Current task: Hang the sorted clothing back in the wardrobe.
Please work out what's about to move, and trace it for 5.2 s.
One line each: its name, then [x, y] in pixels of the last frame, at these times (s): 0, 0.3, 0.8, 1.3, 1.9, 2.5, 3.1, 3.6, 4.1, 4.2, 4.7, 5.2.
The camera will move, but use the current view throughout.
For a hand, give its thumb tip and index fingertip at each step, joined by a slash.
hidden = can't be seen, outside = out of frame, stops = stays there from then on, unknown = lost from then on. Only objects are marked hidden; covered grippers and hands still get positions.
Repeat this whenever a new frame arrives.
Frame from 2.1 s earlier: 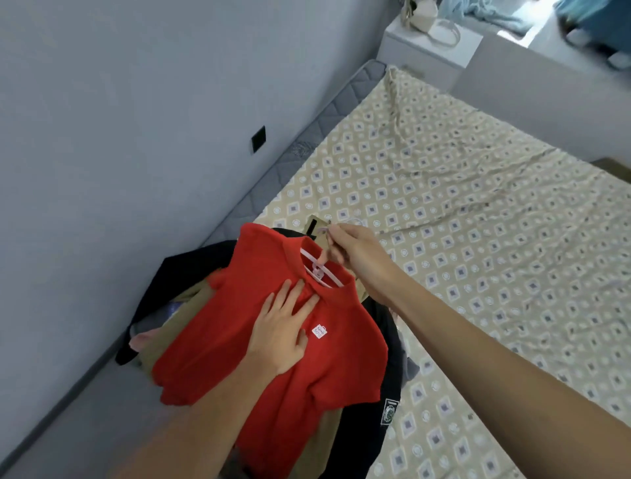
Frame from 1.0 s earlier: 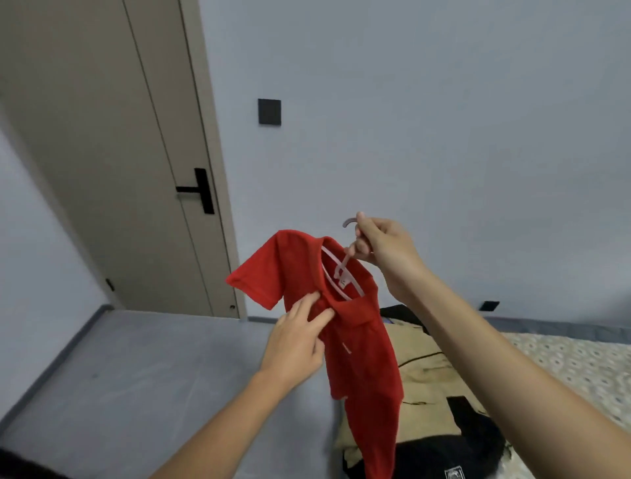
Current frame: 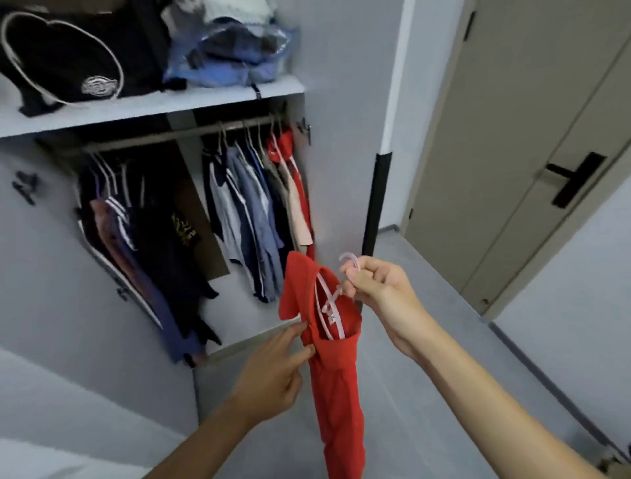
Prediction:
red polo shirt on hanger: [333, 370] [239, 316] [169, 266] [190, 220] [193, 200] [202, 193] [212, 196] [199, 176] [199, 176] [199, 176] [199, 176] hidden
left hand: [294, 372]/[317, 347] [228, 324]/[248, 296] [173, 267]/[189, 247] [178, 223]/[190, 212] [183, 196]/[191, 182] [196, 186]/[204, 174] [200, 190]/[209, 172] [202, 181]/[193, 165] [222, 204]/[218, 182] [240, 222]/[241, 199] [413, 347]/[434, 317] outside
right hand: [346, 269]/[342, 278] [251, 218]/[242, 227] [176, 168]/[166, 179] [191, 144]/[185, 152] [193, 135]/[186, 135] [191, 122]/[192, 124] [210, 130]/[215, 127] [220, 160]/[226, 148] [251, 207]/[263, 190] [269, 231]/[283, 215] [453, 382]/[487, 373] outside

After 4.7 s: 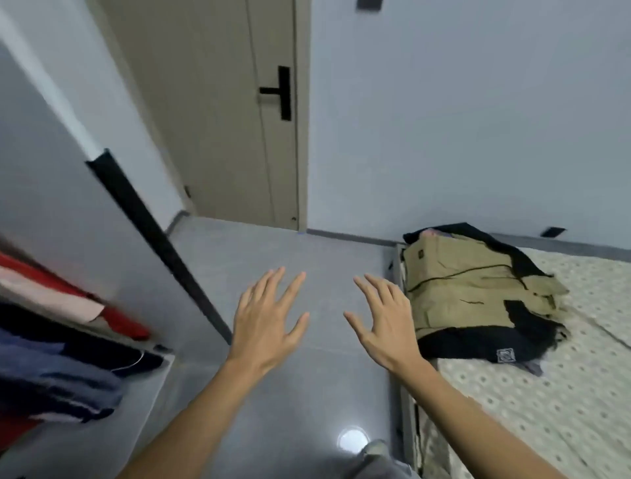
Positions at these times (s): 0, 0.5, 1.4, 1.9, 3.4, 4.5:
khaki and black jacket on hanger: [478, 291] [478, 291] [478, 291] [484, 291] [471, 292] [178, 460]
left hand: [305, 313]/[300, 274] [497, 258]/[498, 236] [534, 286]/[543, 286] [519, 296]/[534, 296] [432, 281]/[453, 246] outside
right hand: [346, 308]/[357, 280] [544, 280]/[561, 269] [575, 285]/[586, 299] [598, 294]/[584, 291] [543, 142]/[527, 170] outside

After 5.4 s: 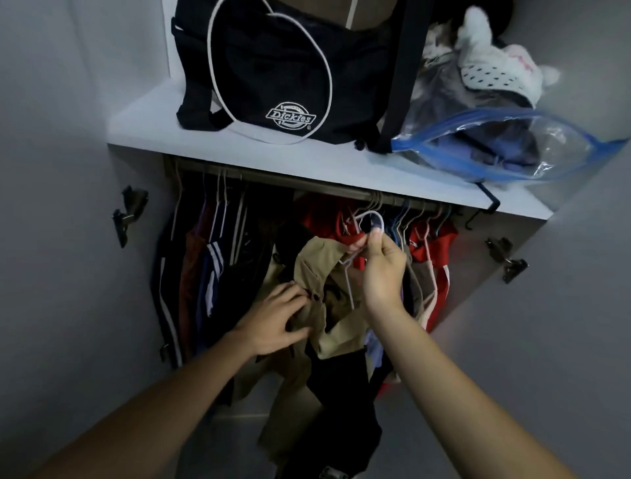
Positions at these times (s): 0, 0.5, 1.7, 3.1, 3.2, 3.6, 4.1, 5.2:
khaki and black jacket on hanger: [320, 365] [324, 312] [336, 294] hidden hidden hidden hidden hidden
left hand: [313, 327]/[309, 306] [323, 277]/[318, 261] [336, 261]/[329, 247] unknown
right hand: [377, 233]/[355, 247] [368, 193]/[350, 205] [375, 224]/[382, 223] unknown

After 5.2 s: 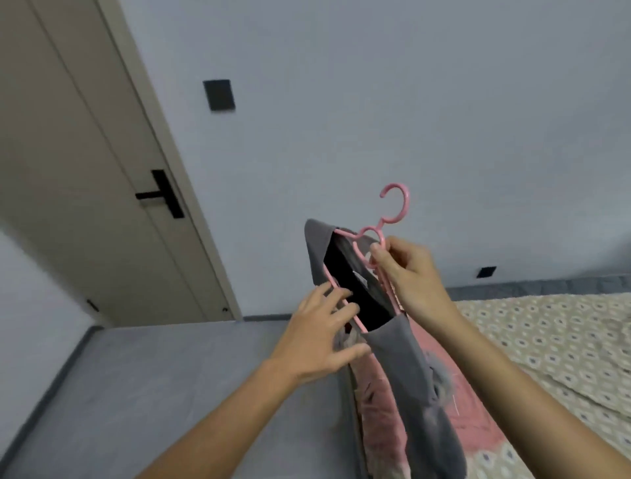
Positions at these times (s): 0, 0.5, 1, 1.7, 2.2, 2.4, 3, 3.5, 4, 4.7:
gray printed T-shirt on pink hanger: [409, 380] outside outside outside outside outside outside outside stops
left hand: [369, 343]/[356, 311] outside outside unknown
right hand: [373, 246]/[376, 270] [48, 424]/[60, 467] unknown

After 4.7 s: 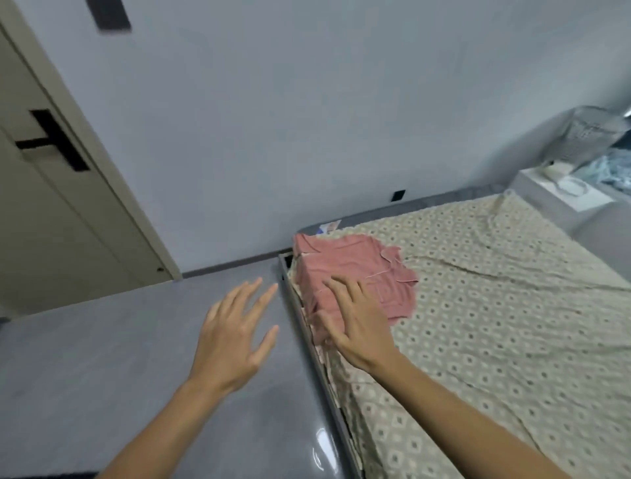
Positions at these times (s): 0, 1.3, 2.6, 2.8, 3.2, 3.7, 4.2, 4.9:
pink pajama shirt on hanger: [353, 277] [345, 306] [333, 241] [301, 245] [200, 327] outside outside outside
left hand: [274, 328]/[272, 287] [375, 280]/[382, 275] [309, 224]/[315, 206] [262, 240]/[261, 218] [115, 371]/[99, 346] outside unknown
right hand: [322, 309]/[326, 282] [404, 261]/[409, 265] [320, 146]/[328, 164] [255, 139]/[269, 163] [10, 255]/[65, 281] outside unknown

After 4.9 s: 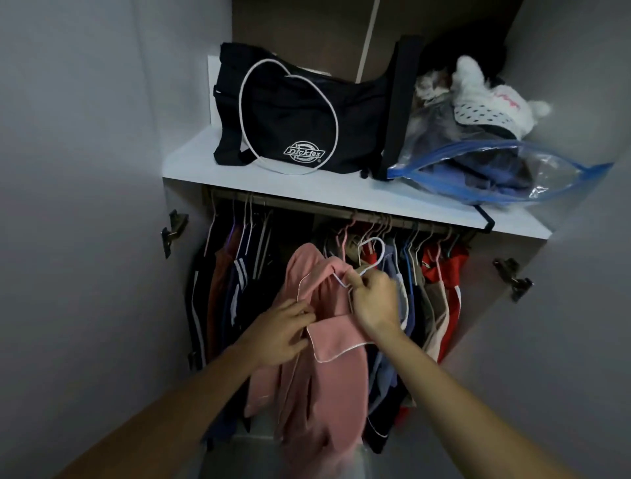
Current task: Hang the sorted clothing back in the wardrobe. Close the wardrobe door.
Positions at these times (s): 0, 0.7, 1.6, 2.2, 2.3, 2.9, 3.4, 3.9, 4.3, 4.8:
pink pajama shirt on hanger: [320, 360] [303, 311] [313, 317] [309, 346] stops
gray wardrobe door with black handle: [567, 316] [567, 316] [567, 316] [567, 316] [567, 316] [567, 316] outside [607, 250] [484, 204] [485, 183]
left hand: [306, 340]/[313, 322] [296, 271]/[300, 252] [307, 280]/[306, 266] [373, 315]/[372, 282] [418, 335]/[416, 298] unknown
right hand: [352, 270]/[359, 293] [327, 220]/[330, 227] [337, 249]/[342, 243] [403, 337]/[418, 290] [440, 369]/[457, 313] outside outside outside [415, 350]/[473, 270] [361, 275]/[402, 212]

